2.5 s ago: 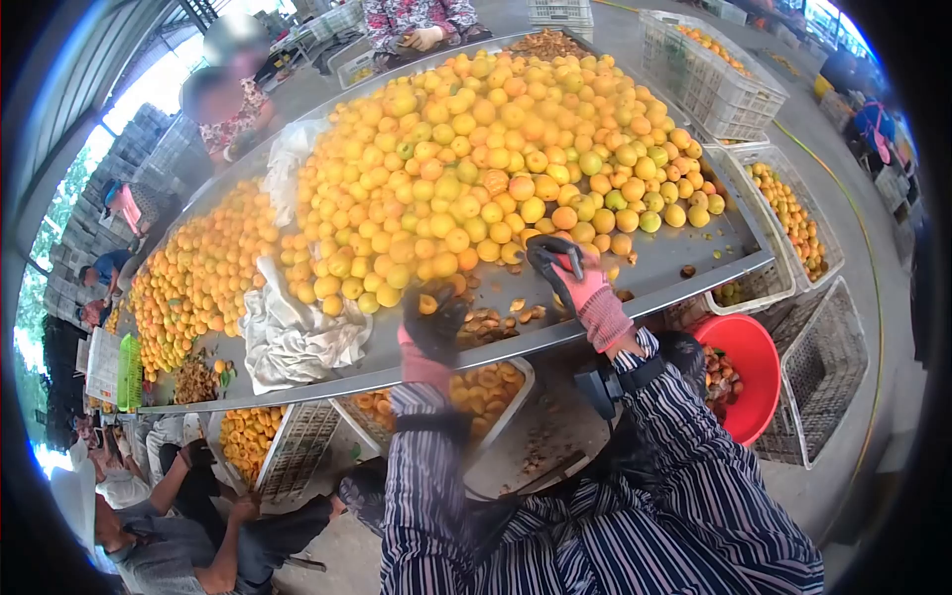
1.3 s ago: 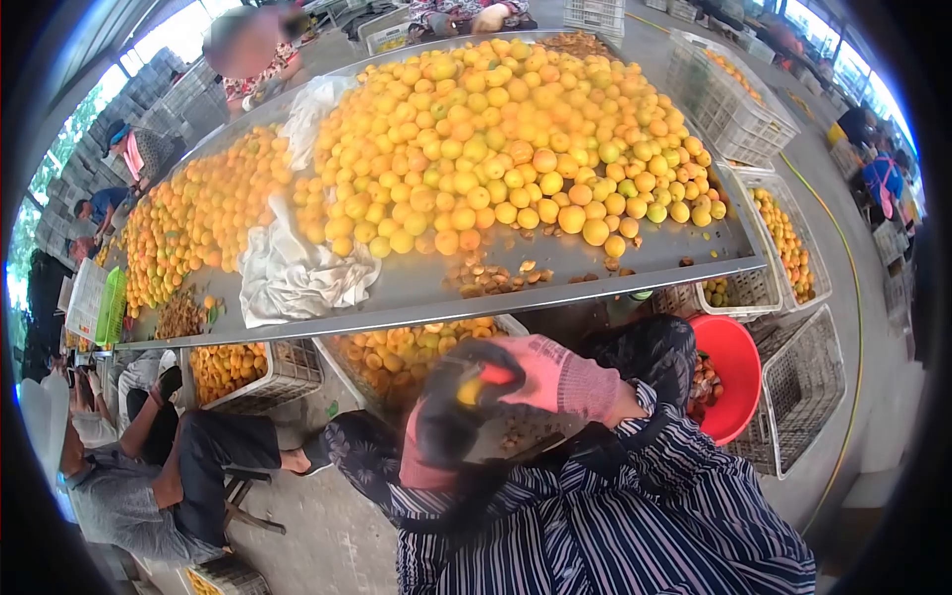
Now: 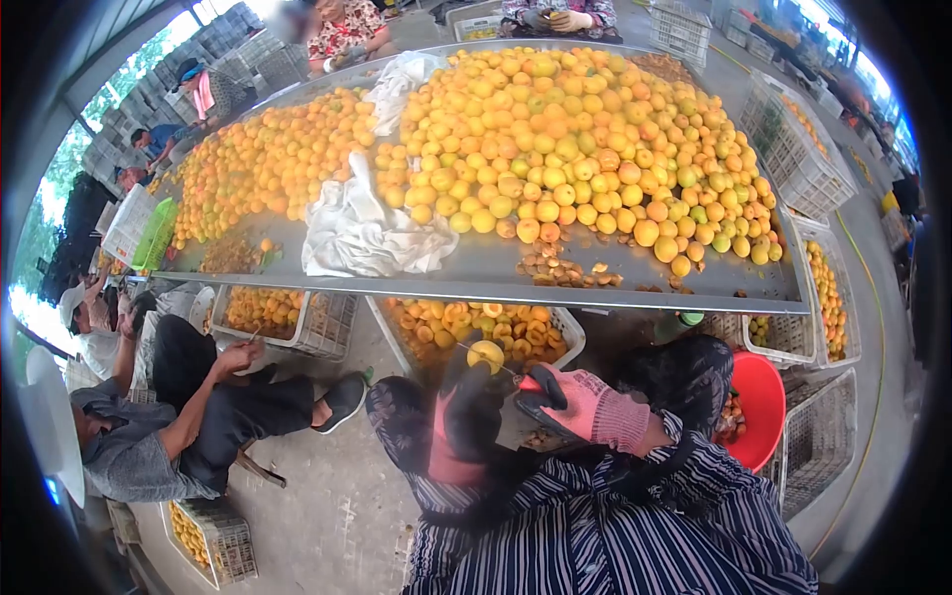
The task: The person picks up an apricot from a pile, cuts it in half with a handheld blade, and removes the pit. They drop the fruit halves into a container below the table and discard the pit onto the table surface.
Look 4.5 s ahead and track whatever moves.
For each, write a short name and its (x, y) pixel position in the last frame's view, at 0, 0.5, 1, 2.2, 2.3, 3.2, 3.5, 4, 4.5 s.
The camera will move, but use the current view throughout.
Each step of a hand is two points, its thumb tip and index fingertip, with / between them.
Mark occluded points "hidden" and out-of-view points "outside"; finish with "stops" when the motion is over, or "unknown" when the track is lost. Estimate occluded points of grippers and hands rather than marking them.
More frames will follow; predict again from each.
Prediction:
red-handled pitting knife: (525, 382) (529, 398) (523, 399) (515, 370) (516, 362) (592, 219) (601, 224) (546, 333) (591, 370)
yellow apricot: (485, 357) (497, 373) (492, 374) (485, 345) (473, 327) hidden hidden (526, 358) (491, 388)
left hand: (483, 371)/(479, 341) (473, 368)/(486, 347) (483, 377)/(492, 357) (461, 329)/(498, 324) (448, 310)/(483, 300) (493, 352)/(489, 345) (524, 331)/(526, 325) (505, 344)/(529, 329) (469, 362)/(501, 358)
right hand: (537, 407)/(530, 379) (544, 420)/(542, 402) (542, 421)/(531, 397) (529, 380)/(507, 383) (534, 371)/(516, 366) (590, 244)/(606, 224) (589, 246)/(603, 232) (548, 353)/(548, 323) (553, 379)/(545, 336)

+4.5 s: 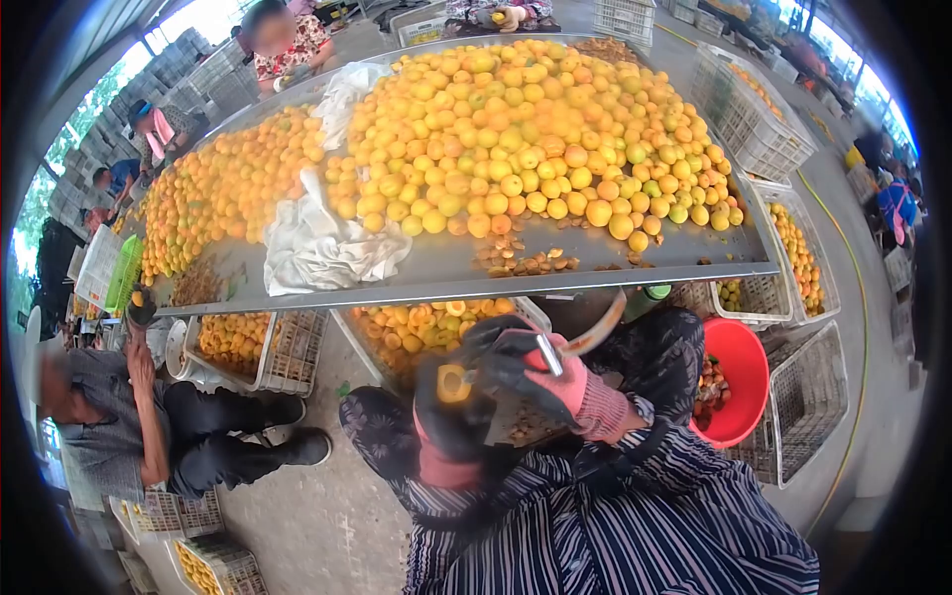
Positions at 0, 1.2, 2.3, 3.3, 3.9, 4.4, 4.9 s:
red-handled pitting knife: (547, 354) (535, 250) (497, 221) (487, 360) (525, 316) (482, 390) (481, 390)
yellow apricot: (454, 384) (489, 264) hidden hidden hidden hidden hidden
left hand: (428, 361)/(459, 354) (496, 262)/(496, 252) (449, 339)/(443, 335) (412, 391)/(443, 350) (426, 370)/(447, 347) (408, 378)/(428, 345) (430, 374)/(439, 348)
right hand: (508, 367)/(497, 325) (547, 234)/(519, 241) (498, 234)/(511, 210) (511, 394)/(485, 364) (537, 344)/(540, 313) (505, 418)/(483, 387) (505, 413)/(491, 387)

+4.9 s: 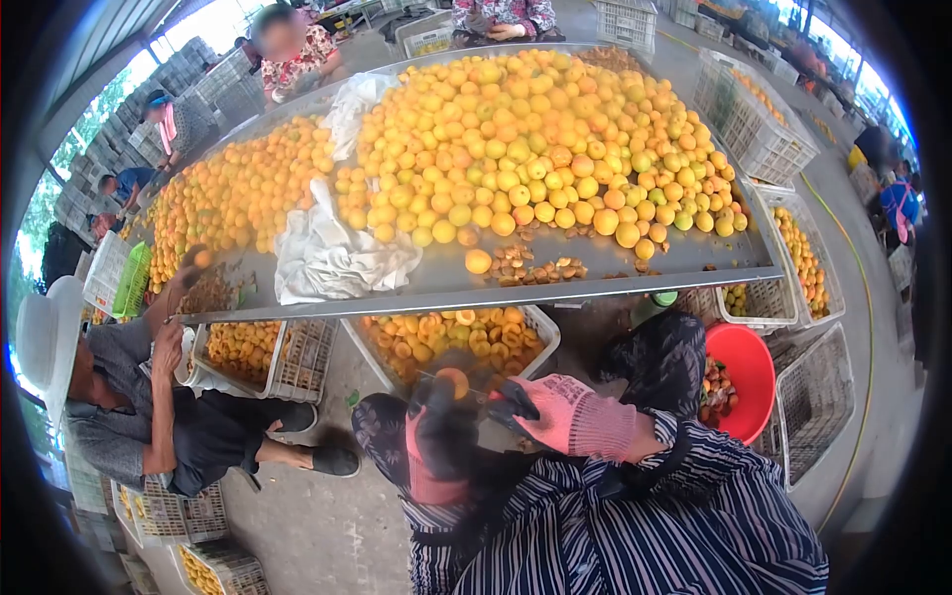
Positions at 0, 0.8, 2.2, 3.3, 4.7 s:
red-handled pitting knife: (494, 396) (487, 384) (512, 327) (551, 357) (492, 246)
orange apricot: (451, 384) (451, 369) (487, 360) (456, 370) hidden
left hand: (445, 381)/(452, 356) (426, 368)/(461, 344) (479, 329)/(505, 325) (451, 345)/(473, 331) (476, 311)/(496, 318)
right hand: (517, 418)/(503, 393) (502, 410)/(492, 382) (515, 345)/(515, 310) (512, 368)/(505, 328) (489, 250)/(495, 235)

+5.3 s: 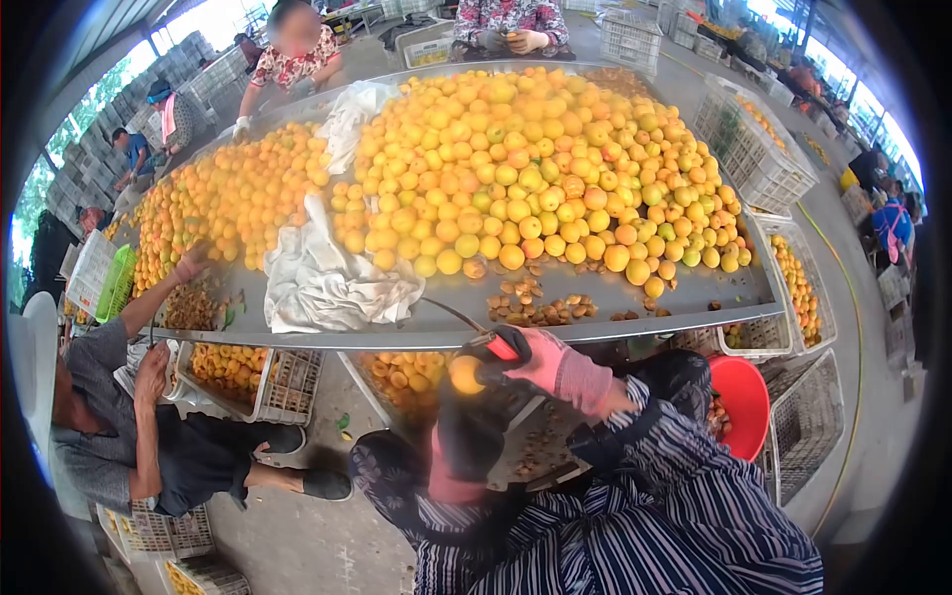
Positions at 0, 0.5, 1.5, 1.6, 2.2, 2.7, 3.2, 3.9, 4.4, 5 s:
red-handled pitting knife: (497, 345) (529, 444) (567, 367) (550, 425) (517, 462) (509, 453) (523, 441) (522, 438) (487, 439) (497, 432)
yellow-orange apricot: (466, 373) (463, 423) (462, 437) (457, 438) (456, 439) (448, 418) (471, 411) (463, 407) (459, 417) (431, 426)
left hand: (453, 381)/(477, 357) (448, 444)/(459, 404) (479, 460)/(461, 420) (462, 469)/(450, 421) (452, 465)/(441, 418) (443, 432)/(459, 399) (446, 413)/(488, 391) (467, 417)/(465, 381) (449, 411)/(458, 399) (406, 422)/(449, 404)
right hand: (493, 386)/(486, 350) (546, 464)/(530, 443) (585, 395)/(587, 362) (571, 447)/(550, 419) (544, 488)/(519, 460) (524, 477)/(517, 449) (532, 469)/(530, 435) (537, 470)/(538, 431) (493, 461)/(484, 441) (504, 458)/(492, 426)

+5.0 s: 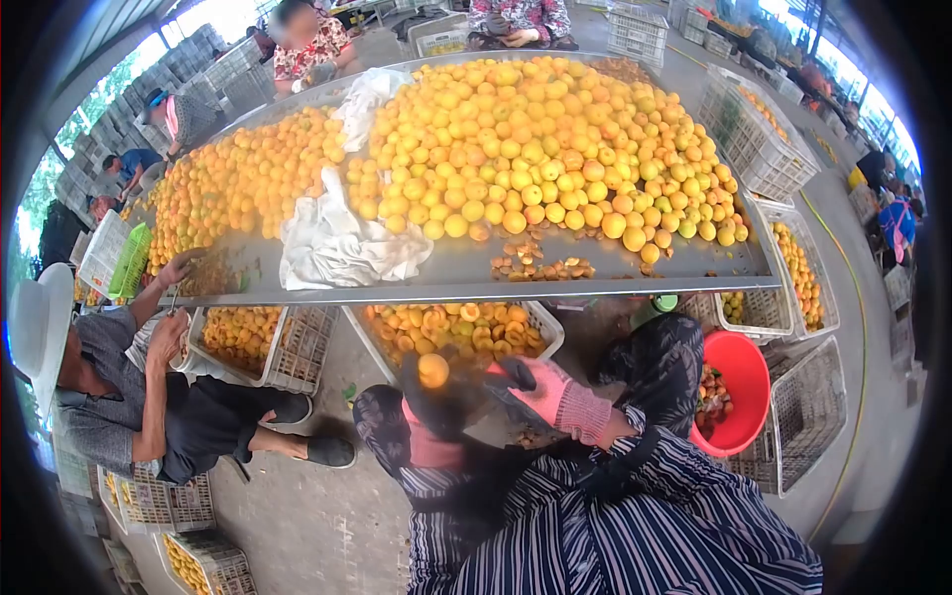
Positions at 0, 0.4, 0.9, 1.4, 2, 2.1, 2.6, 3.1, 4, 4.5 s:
red-handled pitting knife: (494, 369) (498, 362) (523, 311) (544, 371) (575, 299) (575, 285) (562, 246) (568, 234) (504, 224) (542, 280)
yellow-orange apricot: (433, 370) (481, 387) (450, 386) (456, 382) (498, 334) (505, 309) (516, 274) (508, 271) hidden hidden
yellow apricot: (513, 222) (513, 222) (513, 222) (513, 222) (513, 222) (513, 222) (513, 222) (513, 222) (505, 273) (497, 315)
left hand: (409, 356)/(450, 343) (497, 389)/(484, 361) (425, 371)/(452, 363) (461, 375)/(463, 362) (483, 304)/(510, 317) (492, 282)/(523, 290) (506, 249)/(534, 257) (484, 252)/(522, 254) (462, 354)/(461, 348) (476, 288)/(508, 269)
right hand: (500, 394)/(490, 364) (492, 404)/(484, 360) (508, 338)/(499, 308) (525, 387)/(507, 365) (576, 293)/(552, 299) (575, 275)/(550, 282) (559, 239)/(542, 239) (554, 250)/(556, 238) (515, 232)/(514, 208) (527, 304)/(509, 284)

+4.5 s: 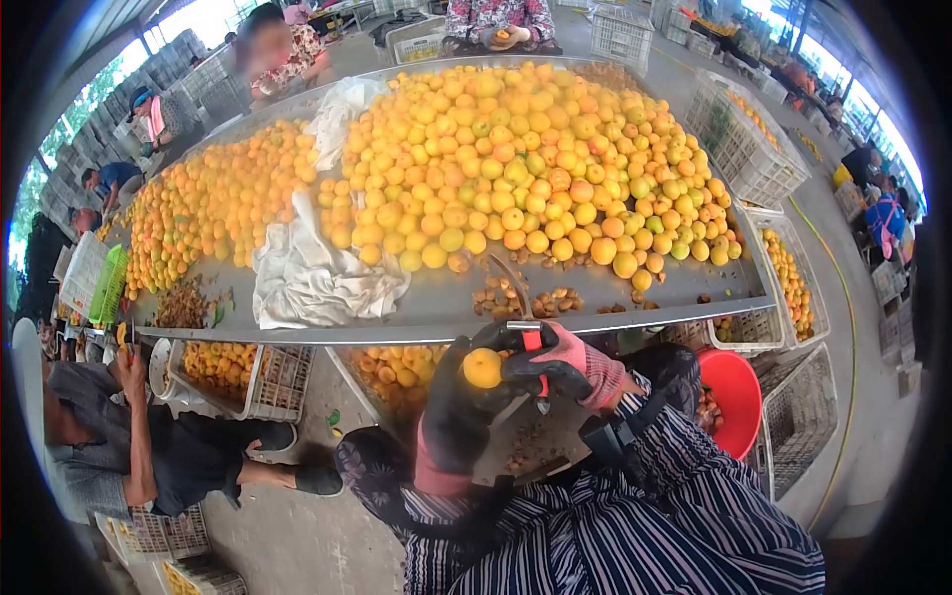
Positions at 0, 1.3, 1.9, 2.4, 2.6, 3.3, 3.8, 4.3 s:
red-handled pitting knife: (531, 339) (510, 442) (500, 444) (484, 443) (482, 436) (476, 446) (468, 454) (478, 425)
yellow apricot: (482, 367) (458, 418) (457, 423) (436, 419) (448, 414) (439, 423) (440, 428) (472, 431)
left hand: (458, 359)/(493, 330) (453, 432)/(459, 396) (456, 425)/(463, 404) (438, 423)/(457, 403) (455, 425)/(460, 403) (419, 415)/(444, 405) (420, 426)/(444, 413) (460, 422)/(493, 421)
right hand: (515, 369)/(494, 342) (502, 466)/(495, 429) (520, 466)/(509, 441) (508, 465)/(496, 439) (499, 457)/(495, 436) (493, 472)/(486, 441) (477, 463)/(466, 476) (480, 454)/(477, 414)

